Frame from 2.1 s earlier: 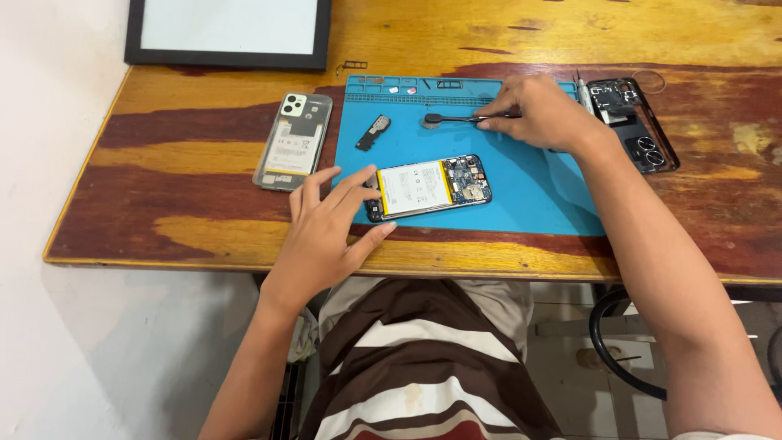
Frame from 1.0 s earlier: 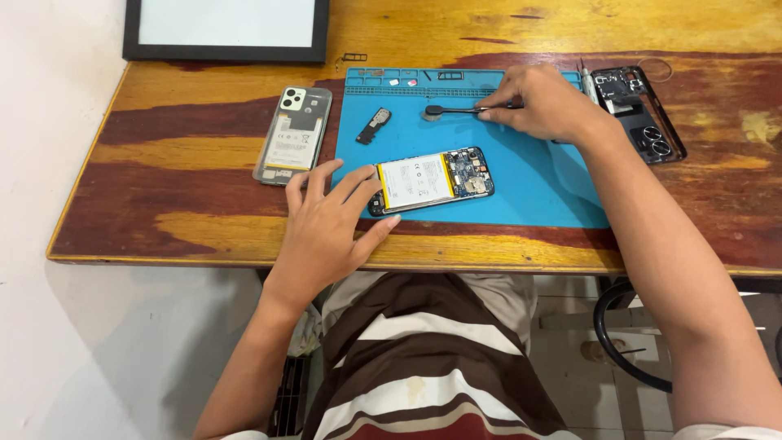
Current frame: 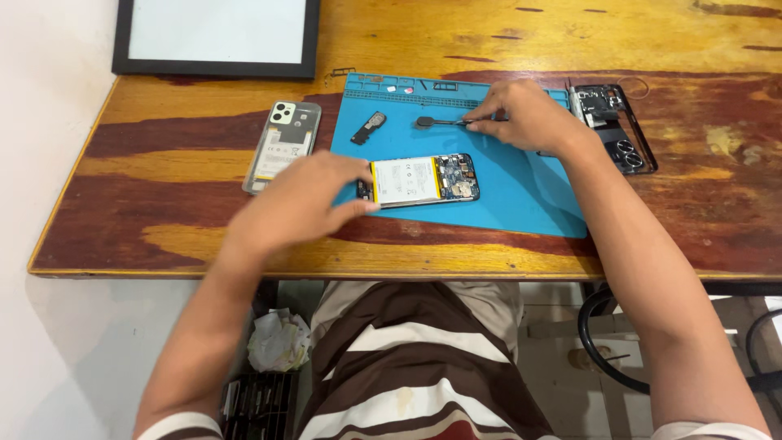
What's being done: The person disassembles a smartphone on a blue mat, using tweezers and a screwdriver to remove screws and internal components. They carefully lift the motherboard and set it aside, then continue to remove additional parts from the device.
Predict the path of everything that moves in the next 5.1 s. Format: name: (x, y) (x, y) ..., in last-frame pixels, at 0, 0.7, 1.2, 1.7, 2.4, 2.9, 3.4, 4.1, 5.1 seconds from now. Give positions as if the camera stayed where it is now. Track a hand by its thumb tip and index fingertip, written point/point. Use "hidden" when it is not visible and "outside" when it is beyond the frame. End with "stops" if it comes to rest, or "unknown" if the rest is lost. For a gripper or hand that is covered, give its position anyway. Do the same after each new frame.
black cleaning brush: (463, 122) (455, 126) (448, 126) (448, 127) (451, 129) stops
left hand: (370, 206)/(367, 173) (356, 226)/(345, 156) (367, 228)/(353, 175) (363, 216)/(363, 163) (378, 209)/(378, 176) (377, 214)/(373, 182) (375, 208)/(376, 185) (373, 204)/(375, 185) (371, 202)/(371, 181)

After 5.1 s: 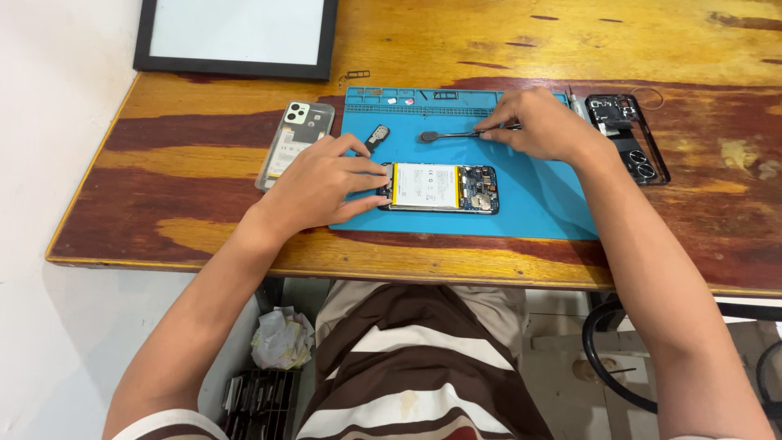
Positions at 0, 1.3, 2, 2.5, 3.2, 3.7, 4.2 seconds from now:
left hand: (383, 204)/(383, 183) (387, 208)/(385, 185) (404, 113)/(398, 97) (400, 127)/(396, 114) (460, 221)/(465, 187) (456, 222)/(466, 187) (455, 225)/(474, 184)
right hand: (490, 140)/(478, 127) (491, 116)/(481, 105) (475, 151)/(466, 131) (548, 83)/(550, 74) (522, 114)/(522, 104) (515, 120)/(516, 108) (556, 82)/(555, 74)

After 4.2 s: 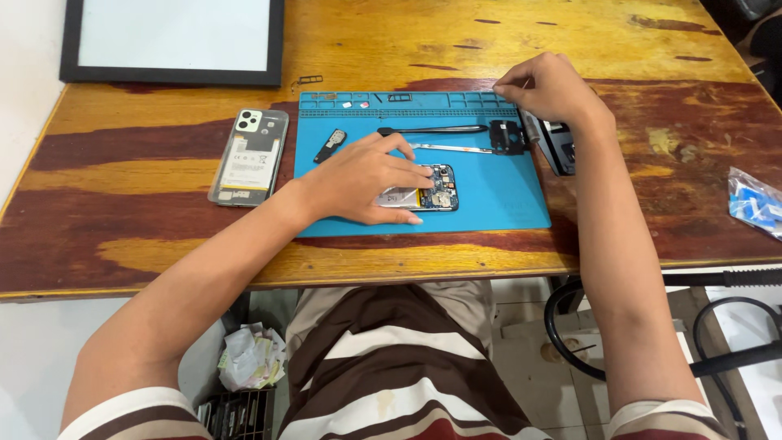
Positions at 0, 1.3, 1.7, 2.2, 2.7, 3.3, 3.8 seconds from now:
opened smartphone with exposed battery: (401, 187) (401, 188) (400, 189) (361, 183) stops
flat metal pry tool: (451, 148) (462, 116) (480, 126) (442, 138) (424, 157) (423, 161) (417, 164)
left hand: (413, 227)/(428, 187) (415, 224)/(423, 180) (408, 217)/(411, 183) (375, 207)/(374, 167) (376, 208)/(377, 179) (378, 206)/(378, 185) (379, 205)/(381, 185)
right hand: (498, 90)/(497, 82) (456, 105)/(435, 92) (486, 118)/(475, 101) (447, 145)/(443, 140) (432, 154)/(444, 160) stops

